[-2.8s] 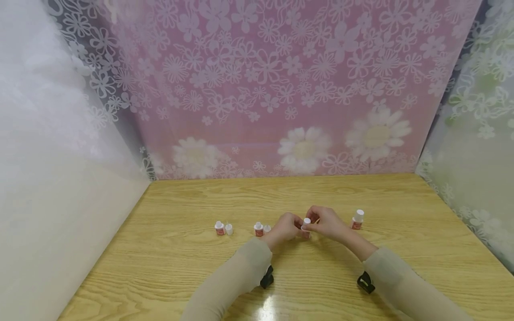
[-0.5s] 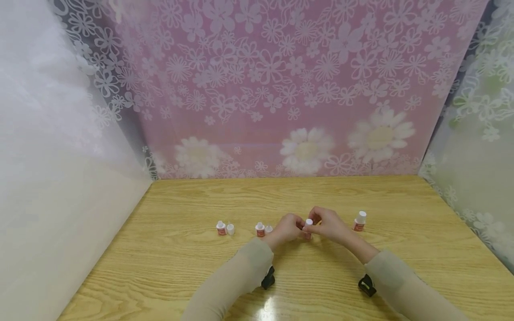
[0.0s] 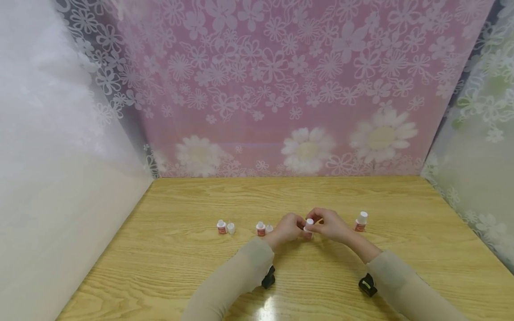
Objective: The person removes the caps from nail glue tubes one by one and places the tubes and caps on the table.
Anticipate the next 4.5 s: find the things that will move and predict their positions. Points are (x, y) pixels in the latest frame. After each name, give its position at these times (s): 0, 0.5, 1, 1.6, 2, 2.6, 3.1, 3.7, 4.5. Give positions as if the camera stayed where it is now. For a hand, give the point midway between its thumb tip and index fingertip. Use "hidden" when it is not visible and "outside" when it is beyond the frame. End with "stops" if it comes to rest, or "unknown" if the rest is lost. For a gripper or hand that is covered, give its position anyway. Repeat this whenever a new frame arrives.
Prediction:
white nail glue cap: (309, 222) (310, 222) (309, 222) (309, 222) (309, 221) (309, 220) (310, 218) (311, 213) (313, 210)
right hand: (311, 223) (312, 224) (311, 223) (312, 222) (311, 223) (310, 221) (312, 217) (313, 212) (314, 208)

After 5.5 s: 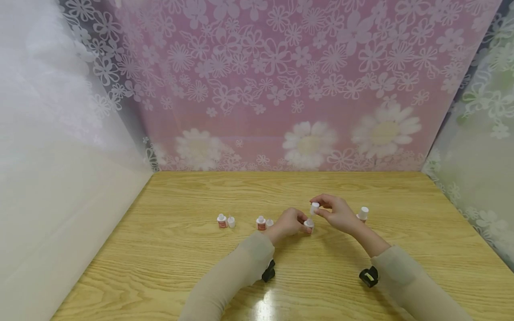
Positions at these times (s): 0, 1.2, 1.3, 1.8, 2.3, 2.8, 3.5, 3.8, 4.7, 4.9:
white nail glue cap: (315, 207) (315, 206) (314, 207) (313, 207) (314, 206) (323, 201) (331, 198) stops

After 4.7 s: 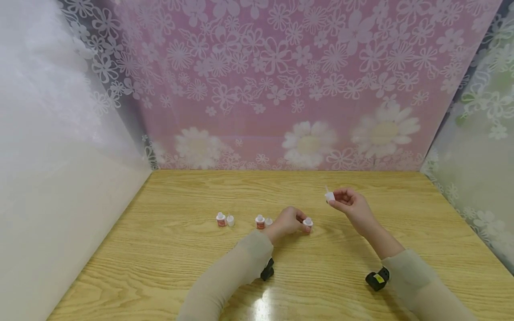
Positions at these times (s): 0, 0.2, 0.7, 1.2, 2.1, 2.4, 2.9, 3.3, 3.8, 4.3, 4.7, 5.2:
white nail glue cap: (330, 197) (330, 197) (328, 202) (323, 212) (317, 226) stops
left hand: (315, 227) (315, 227) (316, 228) (315, 227) (315, 227) (315, 227) (314, 227) (317, 223) (317, 213) (326, 206) (340, 205) (359, 206)
right hand: (335, 198) (333, 196) (330, 201) (325, 212) (322, 228) (321, 229) (320, 229) (321, 220) (324, 212) (336, 208) (349, 207) (369, 207)

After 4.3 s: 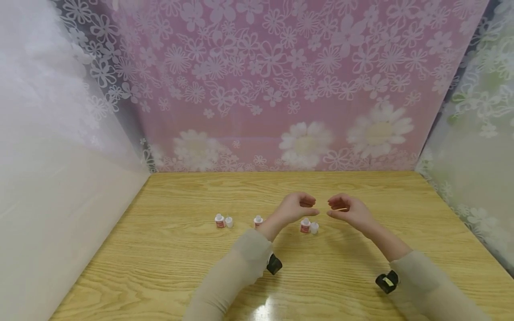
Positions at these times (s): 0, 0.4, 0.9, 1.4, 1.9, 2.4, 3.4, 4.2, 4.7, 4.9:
left hand: (322, 205) (336, 204) (354, 205) (356, 200) (361, 199) (367, 209) (359, 214) (360, 219) stops
right hand: (332, 207) (345, 206) (364, 206) (374, 205) (375, 202) (371, 205) (362, 208) (360, 211) stops

